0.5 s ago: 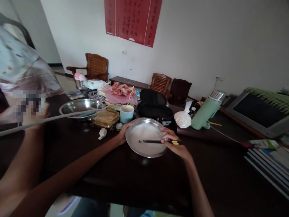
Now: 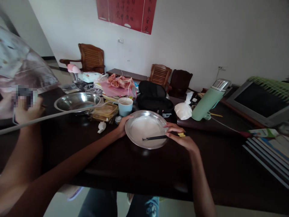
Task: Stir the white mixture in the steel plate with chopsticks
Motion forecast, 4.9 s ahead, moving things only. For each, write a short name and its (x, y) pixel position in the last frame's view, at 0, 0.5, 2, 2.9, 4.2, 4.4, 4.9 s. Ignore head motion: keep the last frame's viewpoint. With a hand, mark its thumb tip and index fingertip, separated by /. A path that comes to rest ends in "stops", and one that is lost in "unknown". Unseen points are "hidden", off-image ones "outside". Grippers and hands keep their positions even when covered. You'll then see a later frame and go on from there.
black chopsticks with yellow bands: (164, 137) (170, 137) (176, 133) (160, 131) (161, 132) (175, 131) (168, 131)
right hand: (164, 134)/(165, 137) (169, 133)/(170, 136) (176, 129)/(175, 132) (157, 130)/(157, 131) (159, 130)/(160, 131) (174, 127)/(174, 130) (167, 128)/(167, 131)

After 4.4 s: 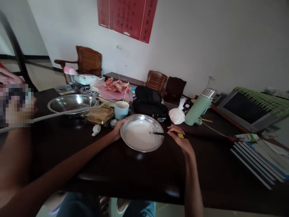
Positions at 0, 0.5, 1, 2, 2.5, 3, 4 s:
black chopsticks with yellow bands: (169, 134) (162, 134) (159, 136) (154, 135) (155, 134) (159, 132) (166, 135)
right hand: (168, 131)/(168, 134) (161, 131)/(162, 135) (157, 134)/(160, 136) (159, 130)/(162, 134) (160, 129)/(162, 132) (162, 129)/(164, 132) (163, 133)/(164, 137)

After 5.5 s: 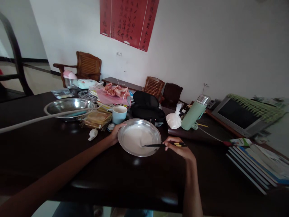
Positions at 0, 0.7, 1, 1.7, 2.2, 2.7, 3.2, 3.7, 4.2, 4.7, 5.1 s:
black chopsticks with yellow bands: (164, 145) (160, 140) (155, 145) (165, 140) (168, 141) (166, 141) (166, 140) (165, 138) (164, 139) (168, 138) (155, 139)
right hand: (161, 142)/(164, 148) (158, 139)/(158, 142) (156, 144)/(156, 147) (163, 137)/(163, 142) (166, 138)/(166, 143) (164, 137)/(163, 143) (163, 137)/(163, 142) (163, 134)/(163, 140) (163, 135)/(163, 141) (165, 132)/(166, 140) (155, 135)/(155, 140)

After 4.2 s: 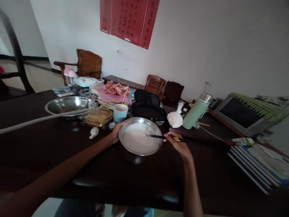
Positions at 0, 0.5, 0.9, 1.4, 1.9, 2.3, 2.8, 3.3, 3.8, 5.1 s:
black chopsticks with yellow bands: (165, 137) (169, 137) (156, 137) (155, 137) (155, 139) (160, 145) (155, 145) (156, 144) (157, 141) (169, 143)
right hand: (164, 134)/(164, 139) (167, 131)/(167, 138) (156, 134)/(157, 139) (155, 137)/(157, 140) (155, 139)/(157, 140) (159, 145)/(162, 147) (155, 146)/(158, 147) (156, 144)/(159, 146) (157, 142)/(159, 144) (166, 142)/(169, 145)

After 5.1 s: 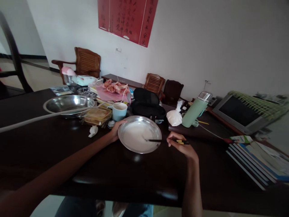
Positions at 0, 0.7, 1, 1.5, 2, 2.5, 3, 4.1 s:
black chopsticks with yellow bands: (168, 141) (155, 141) (167, 141) (165, 144) (161, 144) (155, 142) (154, 142) (161, 136)
right hand: (165, 140)/(168, 143) (155, 142)/(156, 142) (164, 141)/(166, 142) (161, 141)/(164, 144) (160, 142)/(162, 144) (156, 142)/(158, 144) (154, 142)/(155, 143) (159, 136)/(160, 138)

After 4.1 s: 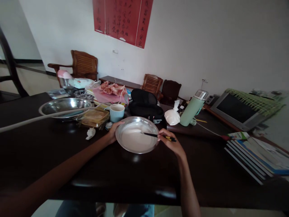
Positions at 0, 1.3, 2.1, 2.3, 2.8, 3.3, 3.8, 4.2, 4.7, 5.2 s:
black chopsticks with yellow bands: (159, 136) (152, 139) (154, 143) (158, 137) (162, 136) (163, 137) (162, 138) (156, 138) (161, 137) (164, 137)
right hand: (157, 136)/(158, 138) (153, 139)/(153, 141) (155, 141)/(156, 143) (156, 137)/(155, 139) (158, 133)/(162, 138) (159, 134)/(160, 138) (158, 136)/(160, 140) (155, 138)/(153, 140) (159, 135)/(159, 141) (161, 135)/(161, 140)

